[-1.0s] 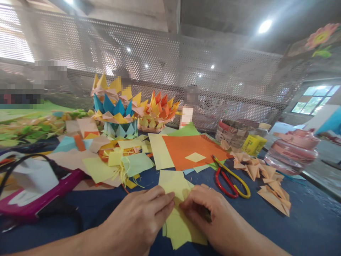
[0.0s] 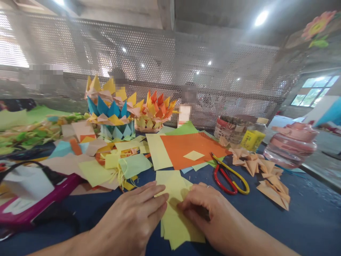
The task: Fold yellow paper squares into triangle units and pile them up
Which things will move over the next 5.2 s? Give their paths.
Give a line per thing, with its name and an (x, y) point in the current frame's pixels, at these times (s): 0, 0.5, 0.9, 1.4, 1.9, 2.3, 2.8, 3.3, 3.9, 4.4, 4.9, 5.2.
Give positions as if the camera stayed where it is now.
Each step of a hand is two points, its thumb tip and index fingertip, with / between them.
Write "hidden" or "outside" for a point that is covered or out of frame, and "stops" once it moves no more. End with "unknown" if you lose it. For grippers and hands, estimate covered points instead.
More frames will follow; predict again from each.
yellow paper folded into a triangle unit: (174, 201) (172, 202) (171, 201) (174, 204) (175, 214) (179, 213) (182, 214) (177, 210) (179, 215) (178, 220) (179, 214) (179, 215)
left hand: (156, 220)/(172, 207) (153, 213)/(161, 217) (159, 187)/(162, 186) (163, 208)/(168, 199) (161, 217)/(183, 196) (163, 215)/(169, 216) (165, 216)/(176, 225) (164, 213)/(173, 215) (166, 218)/(175, 230) (174, 221)/(171, 230) (169, 211)/(164, 222) (169, 213)/(163, 222)
right hand: (188, 206)/(186, 218) (191, 206)/(185, 217) (188, 206)/(182, 215) (186, 198)/(182, 202) (185, 197)/(183, 207) (188, 202)/(184, 206) (193, 206)/(178, 200) (185, 213)/(185, 225) (187, 227)/(188, 232) (184, 232)/(191, 237) (191, 216)/(191, 224) (187, 224)/(189, 225)

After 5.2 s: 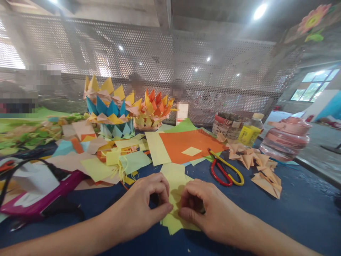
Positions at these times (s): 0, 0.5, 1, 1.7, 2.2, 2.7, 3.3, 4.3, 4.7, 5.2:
yellow paper folded into a triangle unit: (176, 204) (175, 204) (173, 202) (177, 204) (173, 205) (173, 206) (175, 215) stops
left hand: (167, 202)/(161, 210) (166, 204)/(163, 207) (162, 204)/(173, 199) (159, 225)/(164, 229) (161, 219)/(165, 224) (162, 220)/(164, 229) (167, 224)/(170, 234) (162, 239)/(177, 239) (163, 227)/(175, 232) (173, 225)/(168, 240)
right hand: (183, 212)/(186, 212) (181, 214)/(185, 212) (186, 214)/(186, 205) (185, 211)/(178, 200) (181, 197)/(177, 202) (182, 199)/(170, 202) (184, 209)/(181, 227) (177, 217)/(183, 216) stops

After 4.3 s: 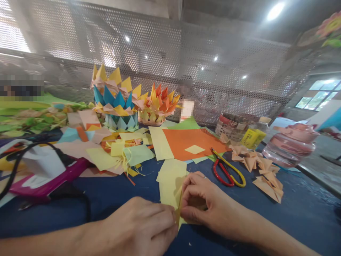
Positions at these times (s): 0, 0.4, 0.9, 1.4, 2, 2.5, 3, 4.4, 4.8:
yellow paper folded into a triangle unit: (178, 209) (179, 210) (178, 209) (180, 203) (179, 207) (180, 207) (181, 206) (203, 163) (203, 160)
left hand: (171, 231)/(181, 233) (171, 220)/(179, 227) (178, 220)/(170, 233) (173, 239)/(185, 243) (173, 237)/(176, 249) (174, 232)/(173, 245) unknown
right hand: (180, 213)/(186, 212) (179, 214)/(186, 212) (179, 211)/(186, 211) (181, 208)/(186, 206) (187, 205)/(186, 207) (193, 197)/(186, 203) (188, 190)/(183, 195) (203, 165)/(195, 161) (203, 167)/(196, 163)

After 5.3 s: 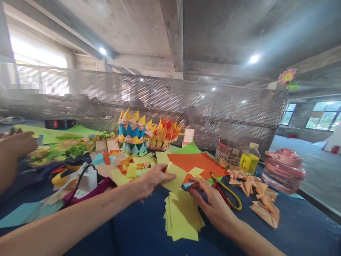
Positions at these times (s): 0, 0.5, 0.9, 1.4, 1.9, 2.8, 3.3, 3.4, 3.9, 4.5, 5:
yellow paper square: (175, 178) (181, 194) (182, 189) (182, 190) (184, 189) (183, 193) (184, 195) (183, 196) (183, 198) (179, 193) (178, 192)
left hand: (178, 172)/(180, 172) (184, 191)/(182, 188) (179, 184)/(171, 183) (180, 190)/(173, 186) (183, 199)/(181, 183) (184, 193)/(180, 193) (185, 199)/(180, 194) (185, 203)/(181, 196) (181, 207)/(181, 199) (178, 196)/(177, 190) (178, 195)/(176, 188)
right hand: (192, 189)/(189, 181) (188, 195)/(193, 176) (197, 191)/(190, 184) (188, 195)/(192, 195) (190, 189)/(201, 198) (186, 193)/(189, 200) (186, 194)/(193, 203) (186, 195)/(193, 204) (181, 205)/(186, 200) (189, 197)/(194, 184) (191, 192)/(192, 184)

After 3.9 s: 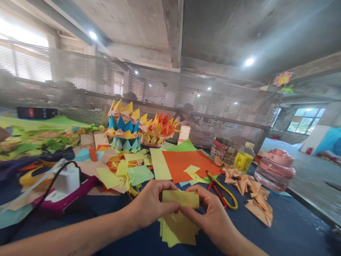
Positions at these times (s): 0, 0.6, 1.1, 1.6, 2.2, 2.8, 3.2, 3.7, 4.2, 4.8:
yellow paper square: (181, 199) (177, 194) (175, 193) (180, 200) (182, 197) (184, 195) (185, 193) (184, 193) (182, 196) (182, 196)
left hand: (179, 209)/(178, 200) (176, 197)/(175, 190) (175, 196)/(173, 188) (179, 212)/(180, 201) (175, 205)/(175, 192) (174, 200)/(171, 187) (173, 189)/(173, 186) (171, 180)/(171, 180) (170, 198)/(174, 185) (168, 197)/(173, 187)
right hand: (179, 207)/(184, 201) (188, 197)/(192, 184) (190, 193)/(190, 183) (181, 205)/(189, 213) (183, 200)/(187, 205) (186, 197)/(188, 201) (187, 195)/(189, 201) (187, 196)/(192, 202) stops

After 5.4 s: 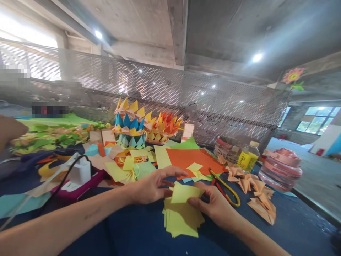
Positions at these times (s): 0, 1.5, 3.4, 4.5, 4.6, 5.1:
yellow paper square: (186, 194) (183, 181) (181, 190) (179, 194) (179, 194) (177, 201)
left hand: (178, 195)/(188, 179) (178, 179)/(173, 186) (178, 179)/(178, 184) (177, 195)/(179, 187) (175, 194)/(178, 185) (170, 194)/(177, 188)
right hand: (187, 198)/(190, 204) (193, 183)/(199, 193) (191, 184)/(190, 190) (188, 198)/(187, 202) (191, 196)/(188, 200) (187, 210)/(184, 215)

